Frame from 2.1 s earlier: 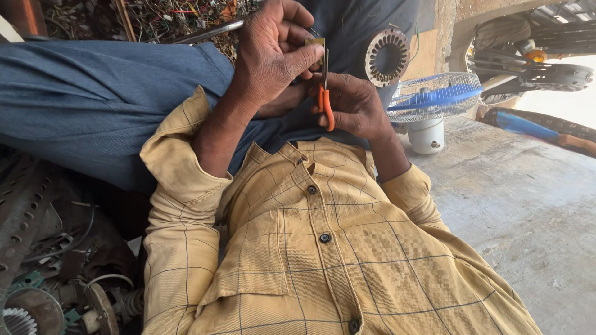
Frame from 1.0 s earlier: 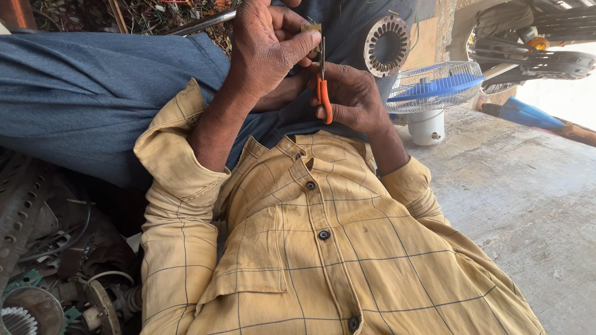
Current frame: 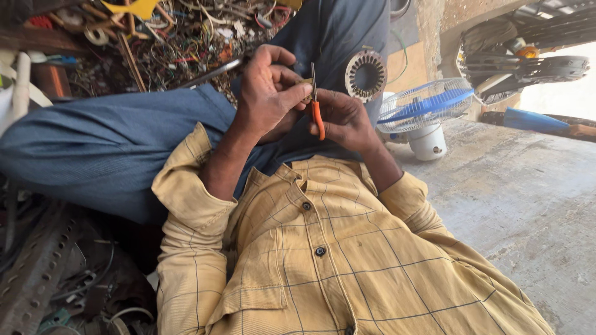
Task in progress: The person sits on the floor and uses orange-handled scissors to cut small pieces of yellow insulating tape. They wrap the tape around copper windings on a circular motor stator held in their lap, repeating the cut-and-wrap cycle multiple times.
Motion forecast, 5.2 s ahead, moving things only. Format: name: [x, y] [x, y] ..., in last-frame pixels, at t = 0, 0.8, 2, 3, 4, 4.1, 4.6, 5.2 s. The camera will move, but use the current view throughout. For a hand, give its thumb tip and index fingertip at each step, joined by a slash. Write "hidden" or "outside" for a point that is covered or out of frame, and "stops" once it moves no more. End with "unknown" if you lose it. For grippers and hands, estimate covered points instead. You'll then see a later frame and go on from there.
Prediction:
orange-handled scissors: [316, 105] [313, 116] [322, 112] [332, 115] [315, 118] stops
small yellow insulation piece: [307, 83] [305, 86] [312, 98] [320, 103] [307, 79] [307, 78] [309, 78] [309, 85]
left hand: [307, 86]/[291, 59] [305, 90]/[289, 64] [305, 93]/[305, 86] [321, 104]/[323, 92] [302, 79]/[289, 59] [302, 80]/[288, 58] [302, 76]/[285, 56] [304, 85]/[286, 62]
right hand: [316, 129]/[309, 94] [313, 137]/[306, 104] [315, 139]/[314, 101] [328, 141]/[326, 104] [317, 146]/[306, 109] [317, 145]/[308, 107] [314, 142]/[305, 106] [312, 138]/[306, 103]

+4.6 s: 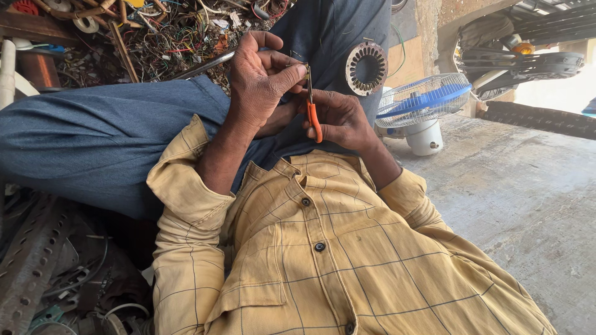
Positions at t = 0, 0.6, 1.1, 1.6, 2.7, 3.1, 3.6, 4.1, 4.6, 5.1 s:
orange-handled scissors: [312, 105] [312, 104] [338, 144] [325, 132] stops
small yellow insulation piece: [305, 66] [306, 74] [301, 76] [325, 117] [329, 110] [331, 110] [331, 107] [329, 104] [321, 105] [327, 101]
left hand: [299, 64]/[280, 43] [300, 73]/[281, 49] [298, 73]/[302, 59] [321, 116]/[323, 109] [327, 113]/[327, 107] [326, 113]/[327, 106] [328, 106]/[325, 105] [325, 105]/[325, 103] [314, 101]/[318, 102] [324, 103]/[327, 87]
right hand: [312, 132]/[302, 95] [310, 128]/[303, 92] [348, 161]/[347, 157] [322, 144]/[327, 138] [334, 114]/[329, 110] [337, 114]/[337, 110] [337, 109]/[337, 103] [332, 107]/[330, 104] [326, 107]/[323, 104] [326, 109]/[329, 107]

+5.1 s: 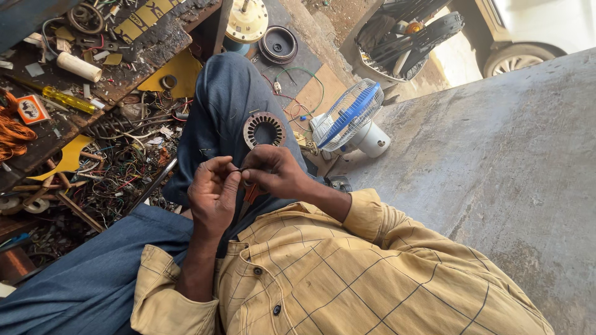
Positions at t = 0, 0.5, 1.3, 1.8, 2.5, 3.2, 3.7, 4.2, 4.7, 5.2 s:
left hand: [237, 174]/[231, 161] [239, 174]/[236, 171] [243, 179]/[241, 174] [245, 175]/[242, 173] [231, 167]/[225, 165] outside/[278, 329] outside outside [250, 282]/[245, 274] [243, 170]/[238, 164]
right hand: [244, 176]/[246, 172] [248, 171]/[245, 169] [251, 173]/[246, 172] [251, 172]/[248, 172] [238, 157]/[236, 156] [291, 295]/[282, 274] outside/[297, 323] outside [269, 224]/[263, 213] [254, 167]/[251, 162]

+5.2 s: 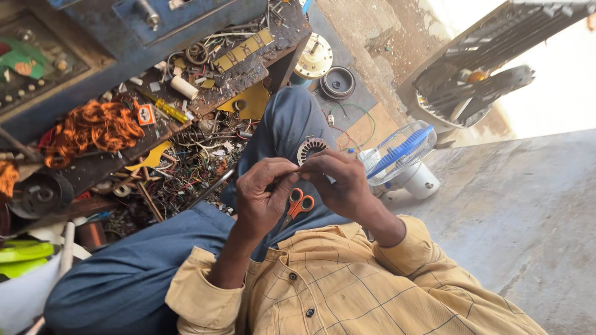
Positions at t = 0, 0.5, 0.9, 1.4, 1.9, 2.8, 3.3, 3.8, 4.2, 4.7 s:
small yellow insulation piece: [300, 171] [293, 174] [295, 176] [299, 174] [296, 177] [288, 171] [284, 171] [284, 159] [283, 155] [283, 154]
left hand: [296, 173]/[294, 167] [286, 179]/[283, 171] [293, 178]/[289, 174] [297, 183]/[295, 179] [297, 183]/[294, 174] [286, 175]/[286, 166] [283, 174]/[282, 166] [281, 161]/[279, 157] [281, 156]/[278, 153] [281, 154]/[278, 153]
right hand: [305, 173]/[305, 167] [303, 179]/[302, 169] [303, 176]/[302, 170] [306, 174]/[305, 166] [304, 179]/[302, 177] [303, 183]/[306, 145] [306, 170]/[312, 129] [331, 139]/[298, 120] [336, 127]/[293, 138] [326, 130]/[295, 138]

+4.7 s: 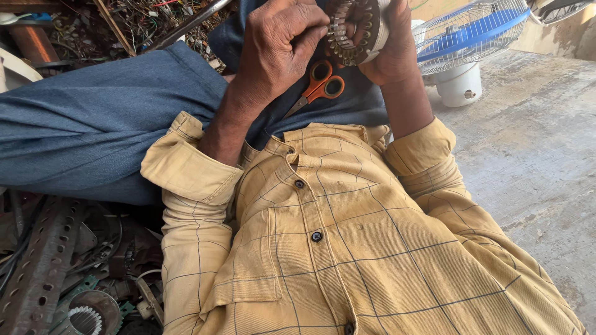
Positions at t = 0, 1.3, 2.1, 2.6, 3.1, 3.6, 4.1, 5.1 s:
small yellow insulation piece: [331, 26] hidden hidden [330, 23] [329, 28] [331, 23] [325, 15] [324, 23]
left hand: [327, 26]/[323, 23] [328, 23]/[324, 22] [325, 27]/[337, 14] [326, 26]/[325, 13] [323, 26]/[324, 21] [327, 28]/[323, 23] [319, 16]/[318, 10] [319, 26]/[310, 27]
right hand: [407, 4]/[349, 4] [389, 13]/outside [392, 10]/[350, 2] [402, 7]/[356, 4] stops

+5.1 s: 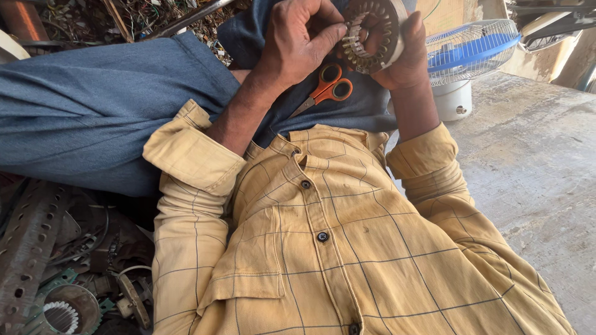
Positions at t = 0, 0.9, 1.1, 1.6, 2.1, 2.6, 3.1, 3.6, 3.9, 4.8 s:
orange-handled scissors: [323, 91] [323, 91] [323, 91] [330, 87] [295, 12] [327, 16] [322, 14] [308, 19] [312, 19] hidden
round slotted motor stator: [372, 34] [358, 38] [360, 76] [395, 44] [400, 34] [394, 38] [392, 31] [397, 29] [396, 32] [398, 23]
left hand: [343, 26]/[335, 25] [338, 59]/[341, 25] [347, 77]/[359, 50] [328, 96]/[334, 54] [319, 11]/outside [349, 13]/[338, 1] [352, 9]/[341, 13] [323, 10]/[320, 17] [335, 9]/[333, 22] unknown
right hand: [426, 17]/[363, 13] [402, 19]/[363, 24] [367, 72]/[348, 50] [390, 33]/outside [393, 25]/[382, 8] [391, 26]/[382, 10] [384, 25]/[379, 7] [384, 27]/[383, 3] [383, 29]/[381, 4] [383, 23]/outside

